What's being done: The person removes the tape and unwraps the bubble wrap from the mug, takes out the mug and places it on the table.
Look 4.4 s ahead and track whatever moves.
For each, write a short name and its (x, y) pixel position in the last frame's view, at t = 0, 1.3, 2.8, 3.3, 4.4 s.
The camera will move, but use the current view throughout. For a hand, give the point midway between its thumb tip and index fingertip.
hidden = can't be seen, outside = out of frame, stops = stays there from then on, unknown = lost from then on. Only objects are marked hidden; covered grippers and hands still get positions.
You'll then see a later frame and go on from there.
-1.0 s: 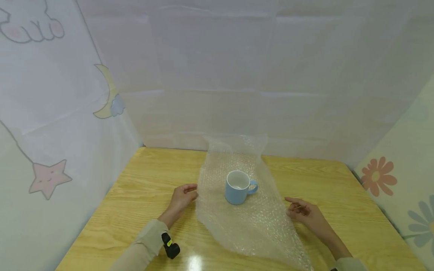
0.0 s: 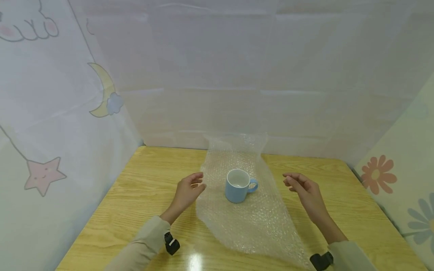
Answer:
left hand: (208, 180) (219, 209) (219, 220) unknown
right hand: (292, 178) (263, 174) (255, 180) (256, 182) (260, 182)

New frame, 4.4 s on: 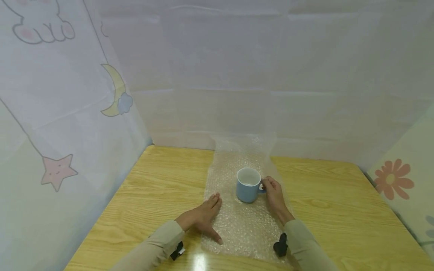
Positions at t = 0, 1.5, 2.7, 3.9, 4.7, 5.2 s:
light blue mug: (248, 185) (265, 184) (293, 176) (305, 182) (303, 187) (302, 189)
right hand: (268, 184) (287, 183) (318, 179) (329, 186) (328, 191) (326, 192)

